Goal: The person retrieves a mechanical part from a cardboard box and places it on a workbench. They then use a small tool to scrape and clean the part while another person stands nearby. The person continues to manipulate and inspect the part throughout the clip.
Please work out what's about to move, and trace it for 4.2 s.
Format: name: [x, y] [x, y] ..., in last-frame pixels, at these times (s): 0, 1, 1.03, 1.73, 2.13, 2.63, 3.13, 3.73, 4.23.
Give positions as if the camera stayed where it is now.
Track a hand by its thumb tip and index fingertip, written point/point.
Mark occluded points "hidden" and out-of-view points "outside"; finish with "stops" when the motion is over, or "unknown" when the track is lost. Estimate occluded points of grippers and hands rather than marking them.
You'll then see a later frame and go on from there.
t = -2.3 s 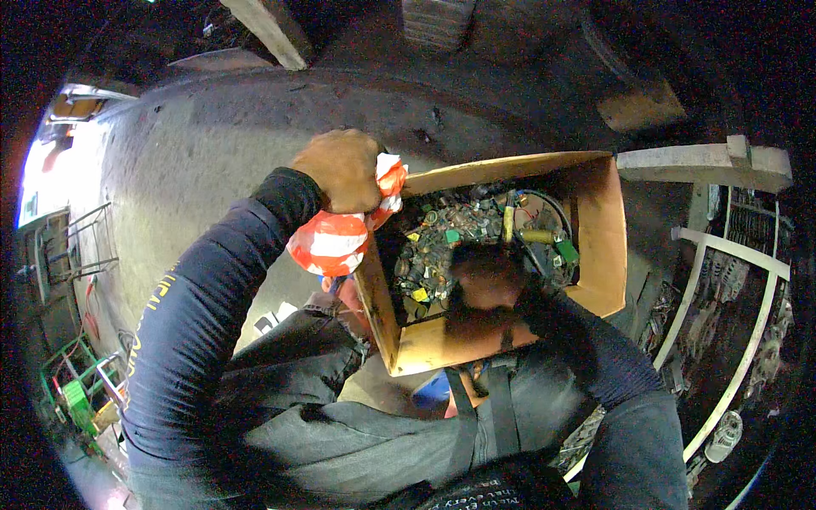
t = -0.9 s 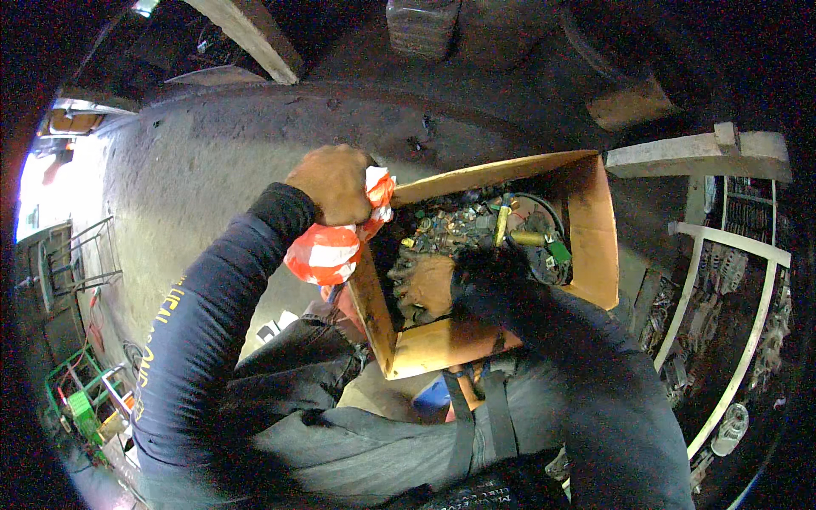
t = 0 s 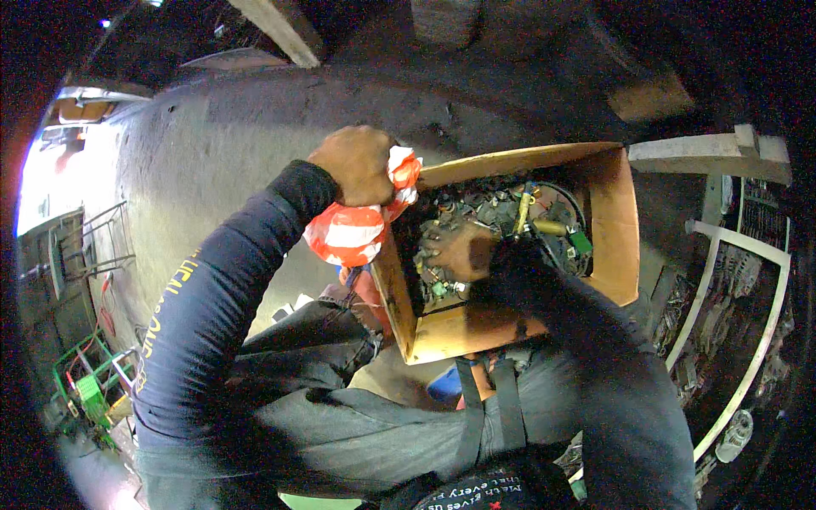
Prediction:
cardboard box of parts: [507, 246] [507, 246] [508, 246] [531, 252] [502, 242] [495, 239] [578, 221] hidden [726, 67]
red and white striped plastic bag: [357, 224] [357, 222] [357, 221] [561, 277] [526, 281] [514, 309] stops
left hand: [379, 186]/[371, 169] [378, 180]/[370, 164] [378, 181]/[371, 165] [508, 225]/[508, 157] [508, 254]/[511, 199] [395, 192]/[387, 183] [353, 305]/[305, 286] unknown
right hand: [445, 269]/[420, 262] [440, 245]/[433, 243] [446, 250]/[441, 248] [595, 257]/[583, 242] [544, 327]/[529, 318] [499, 304]/[505, 302] [612, 327]/[613, 334] unknown

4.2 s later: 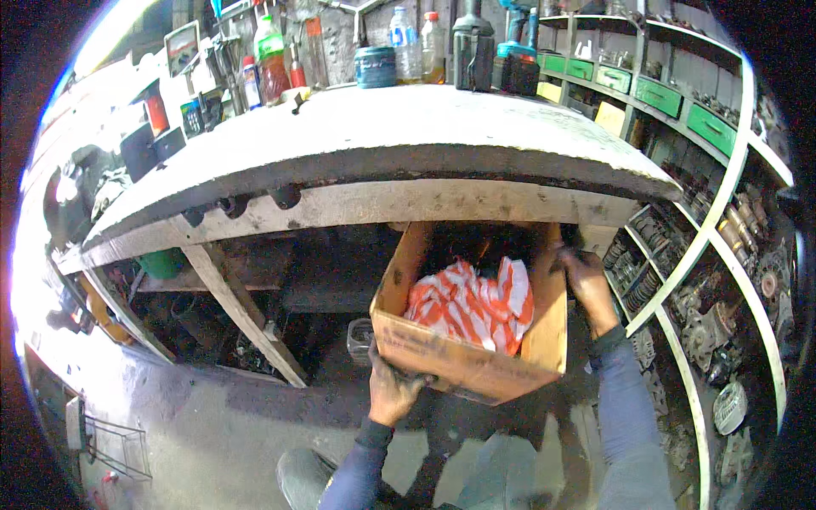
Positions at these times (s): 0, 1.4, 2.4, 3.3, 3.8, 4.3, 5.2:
left hand: [432, 376]/[377, 334] outside [96, 446]/[100, 452] [64, 267]/[66, 267] [82, 249]/[82, 249] [84, 252]/[85, 248] [63, 250]/[65, 249]
right hand: [561, 261]/[561, 263] [489, 483]/[498, 473] [46, 315]/[57, 319] [53, 257]/[59, 259] [63, 247]/[69, 247] [61, 253]/[67, 253] [72, 262]/[77, 262]

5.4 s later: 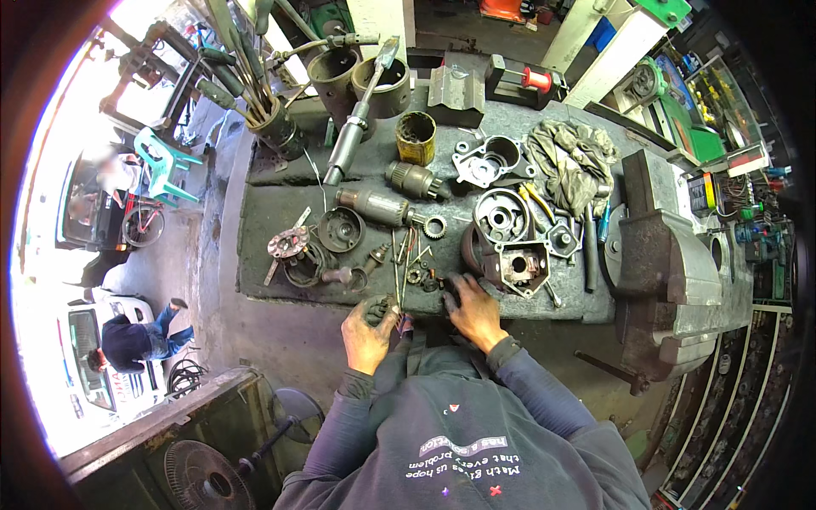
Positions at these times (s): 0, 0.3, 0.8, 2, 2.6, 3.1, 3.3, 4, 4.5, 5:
metal starter motor housing: [514, 247] [514, 247] [514, 247] [514, 247] [529, 269] [550, 291] [545, 290] [557, 244] [523, 235] [526, 232]
small dark metal gear: [376, 311] [388, 310] [402, 307] [445, 259] hidden hidden hidden hidden hidden hidden
left hand: [396, 309]/[386, 300] [404, 308]/[395, 299] [418, 309]/[408, 298] [450, 269]/[437, 241] [502, 312]/[520, 272] [523, 338]/[541, 280] [515, 346]/[536, 274] [406, 313]/[380, 281] [345, 313]/[321, 301] [326, 256]/[275, 249]
right hand: [447, 298]/[453, 276] [443, 293]/[452, 272] [447, 292]/[454, 272] [489, 308]/[551, 236] [521, 330]/[559, 271] [524, 354]/[579, 269] [519, 355]/[568, 266] [533, 291]/[578, 229] [517, 279]/[544, 214] [518, 275]/[545, 214]

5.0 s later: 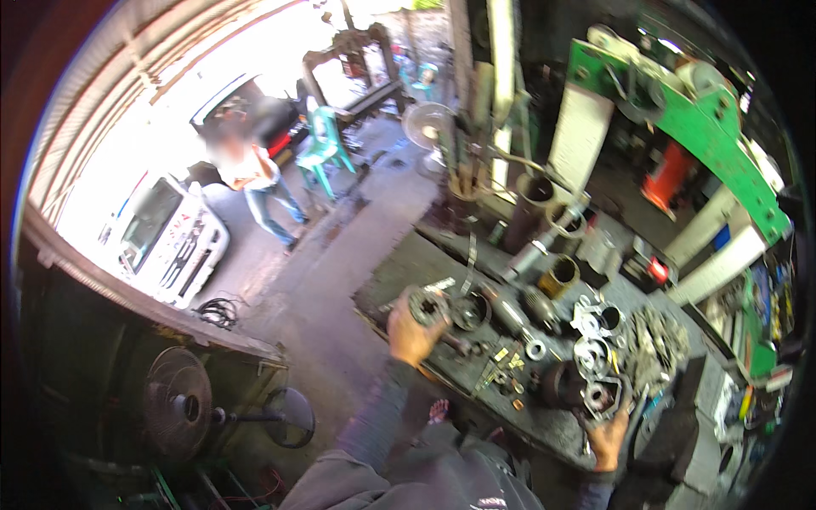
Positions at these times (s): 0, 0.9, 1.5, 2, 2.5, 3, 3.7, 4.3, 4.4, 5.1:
left hand: [449, 322]/[412, 290] [430, 331]/[421, 297] [427, 336]/[403, 293] [444, 320]/[416, 286] [438, 320]/[411, 298] [421, 369]/[414, 370] [478, 354]/[464, 342] [468, 354]/[454, 339] [468, 356]/[454, 337] [513, 383]/[509, 366]
right hand: [575, 412]/[616, 376] [580, 415]/[622, 376] [578, 417]/[618, 378] [578, 414]/[618, 377] [573, 414]/[620, 373] [603, 452]/[625, 430] [692, 507]/[695, 501] outside unknown

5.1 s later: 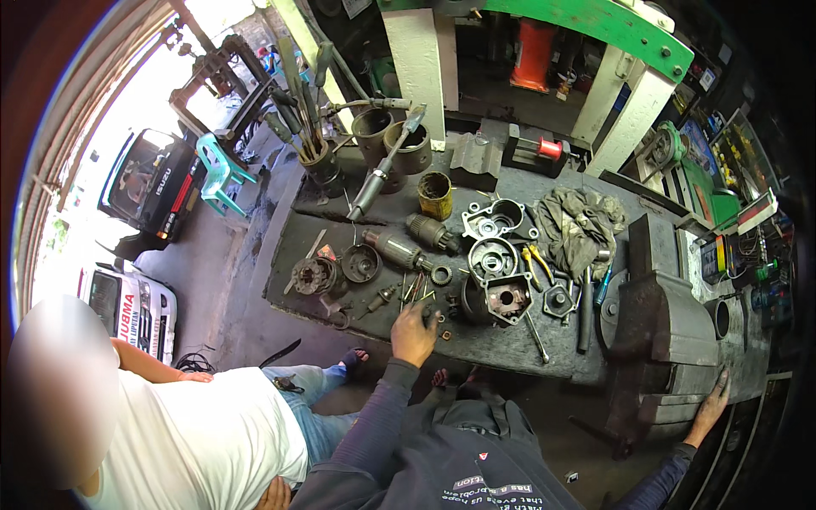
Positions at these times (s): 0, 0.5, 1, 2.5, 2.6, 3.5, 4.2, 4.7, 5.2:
small dark metal gear: hidden hidden [433, 303] [400, 356] [400, 356] [410, 349] [410, 347] [383, 327] [382, 323]
left hand: [437, 316]/[426, 301] [456, 316]/[454, 296] [450, 315]/[438, 289] [395, 344]/[399, 340] [395, 343]/[398, 339] [422, 350]/[410, 339] [422, 349]/[409, 337] [388, 331]/[382, 318] [384, 326]/[381, 307]

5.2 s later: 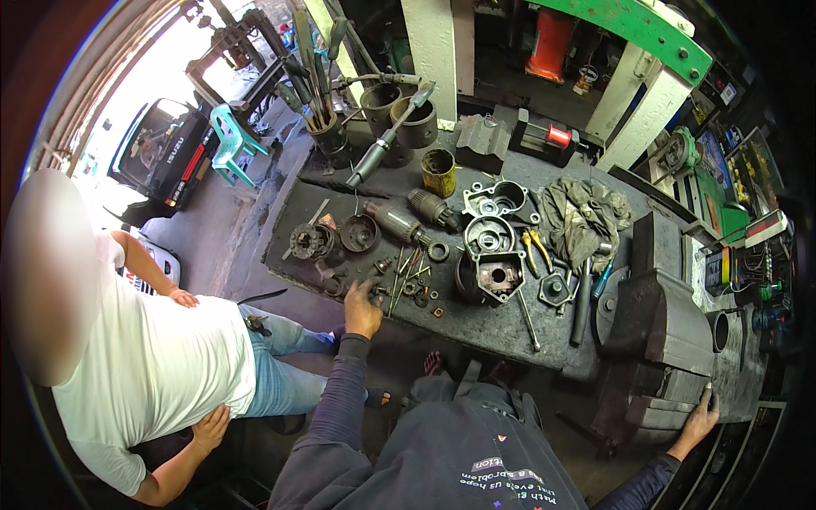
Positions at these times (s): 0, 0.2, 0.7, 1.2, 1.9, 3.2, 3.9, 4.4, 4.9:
metal starter motor housing: [496, 261] [496, 261] [488, 266] [483, 262] [483, 263] [486, 263] [475, 272] stops
dirty grey rag: [583, 219] [583, 219] [583, 219] [583, 219] [583, 219] [583, 219] [581, 212] [607, 210] [663, 196]
left hand: [378, 299]/[376, 280] [384, 300]/[377, 277] [496, 315]/[470, 249] [500, 305]/[466, 245] [494, 306]/[468, 243] [493, 308]/[465, 246] stops
right hand: [709, 386]/[710, 387] [708, 387]/[709, 387] [706, 390]/[706, 391] [704, 387]/[707, 392] [706, 387]/[708, 390] [709, 387]/[711, 395] [557, 238]/[565, 208] [624, 195]/[627, 180] [699, 159]/[697, 150]

